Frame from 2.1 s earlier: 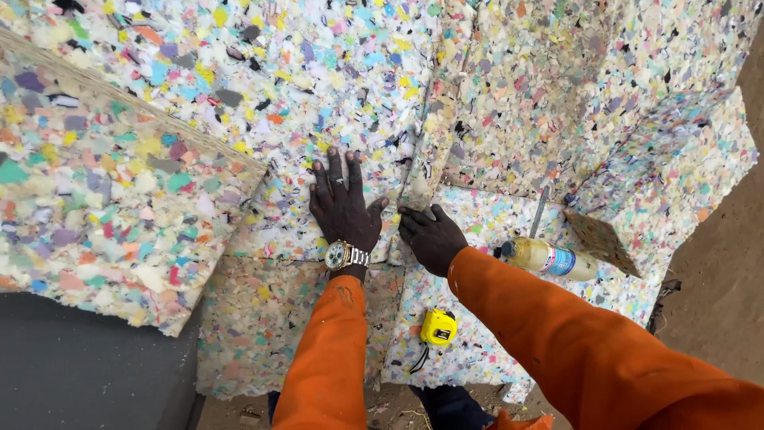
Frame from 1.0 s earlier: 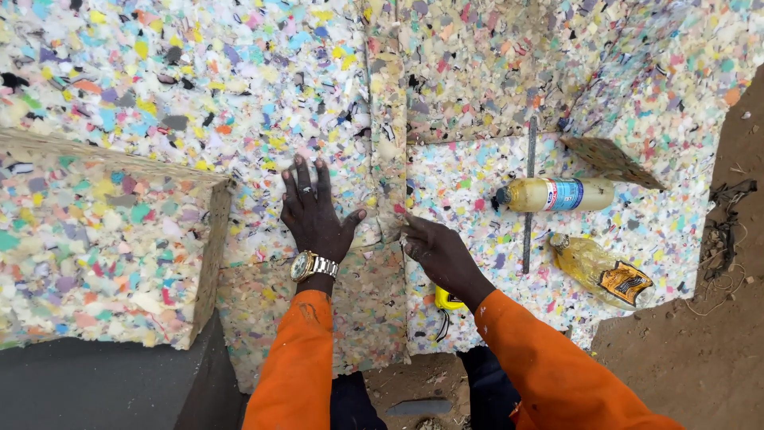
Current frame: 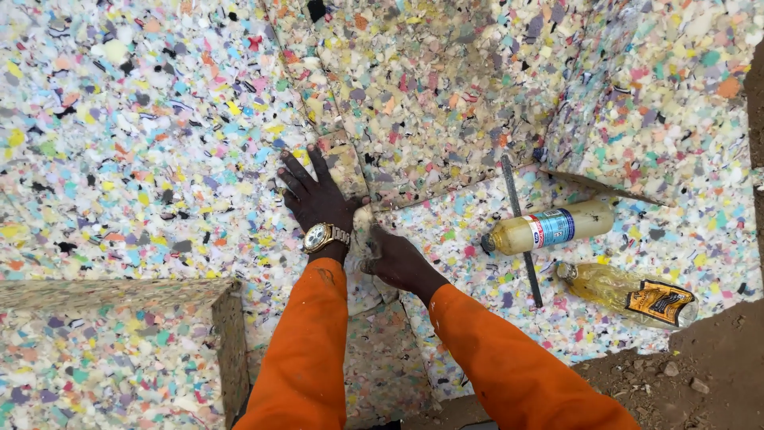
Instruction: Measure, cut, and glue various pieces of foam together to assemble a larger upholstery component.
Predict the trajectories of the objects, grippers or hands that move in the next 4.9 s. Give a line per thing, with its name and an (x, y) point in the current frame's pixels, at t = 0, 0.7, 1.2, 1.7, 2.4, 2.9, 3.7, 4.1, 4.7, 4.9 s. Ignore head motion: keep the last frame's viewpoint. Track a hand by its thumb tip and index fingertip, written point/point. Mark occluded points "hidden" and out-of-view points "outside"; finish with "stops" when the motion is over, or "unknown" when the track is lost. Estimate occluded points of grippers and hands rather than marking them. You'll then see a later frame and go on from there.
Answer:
long narrow foam strip: (358, 203) (345, 203) (347, 231) (358, 221) (352, 213) (357, 216) (358, 217) (359, 207) (355, 216) (353, 212)
left hand: (357, 199)/(306, 144) (289, 144)/(271, 124) (336, 189)/(277, 151) (342, 190)/(291, 161) (307, 190)/(242, 176) (314, 186)/(244, 177) (357, 242)/(291, 201) (362, 244)/(301, 204) (376, 262)/(315, 221) (377, 250)/(316, 220)
right hand: (365, 258)/(369, 221) (331, 182)/(327, 161) (327, 190)/(318, 154) (345, 184)/(330, 164) (361, 226)/(346, 203) (365, 196)/(337, 174) (395, 284)/(371, 256) (386, 287)/(376, 262) (378, 305)/(391, 274) (378, 302)/(379, 282)

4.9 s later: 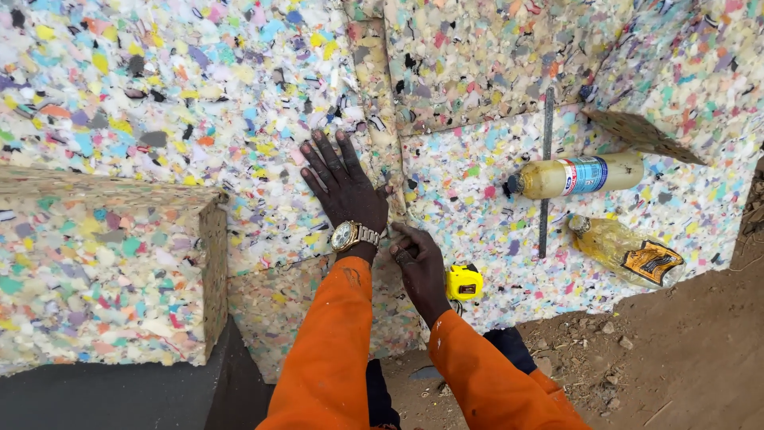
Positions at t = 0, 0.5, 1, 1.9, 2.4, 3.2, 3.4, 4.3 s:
long narrow foam strip: (382, 137) (384, 140) (388, 145) (387, 147) (392, 158) (389, 144) (387, 144) (388, 138)
tiny foam scrap: hidden hidden hidden hidden hidden hidden (410, 238) (420, 151)
left hand: (404, 184)/(343, 138) (396, 185)/(344, 135) (412, 235)/(405, 226) (421, 218)/(410, 224) (402, 231)/(364, 189) (403, 252)/(408, 226) (402, 240)/(405, 226) (369, 200)/(359, 201)
right hand: (400, 241)/(401, 221) (424, 221)/(435, 224) (434, 222)/(441, 226) (419, 225)/(428, 209) (410, 252)/(429, 258) (424, 237)/(435, 244) (420, 233)/(430, 240) (425, 151)/(427, 168)

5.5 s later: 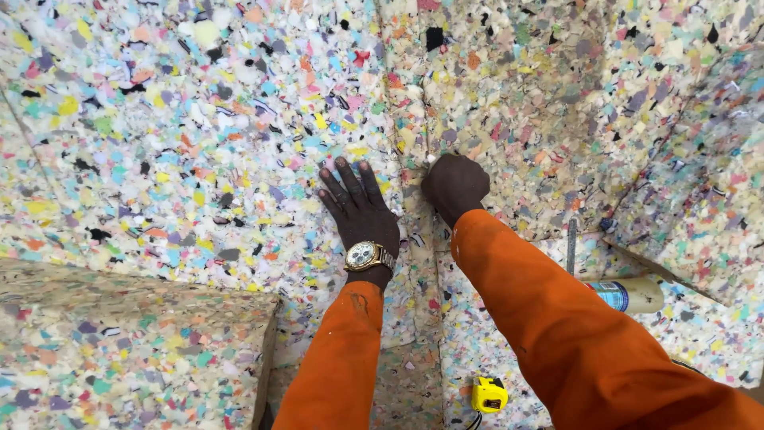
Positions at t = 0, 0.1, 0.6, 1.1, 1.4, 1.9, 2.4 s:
thick speckled foam block: (131, 352) (131, 352) (131, 352) (131, 352) (31, 307) (125, 263) (191, 260)
left hand: (393, 217)/(361, 163) (391, 218)/(362, 160) (386, 208)/(364, 178) (398, 305)/(380, 276) outside/(257, 426) (189, 353)/(141, 379) (224, 429)/(218, 368)
right hand: (435, 177)/(444, 189) (432, 174)/(437, 186) (447, 205)/(450, 214) (445, 312)/(442, 287) outside outside/(533, 426) (623, 429)/(624, 401)

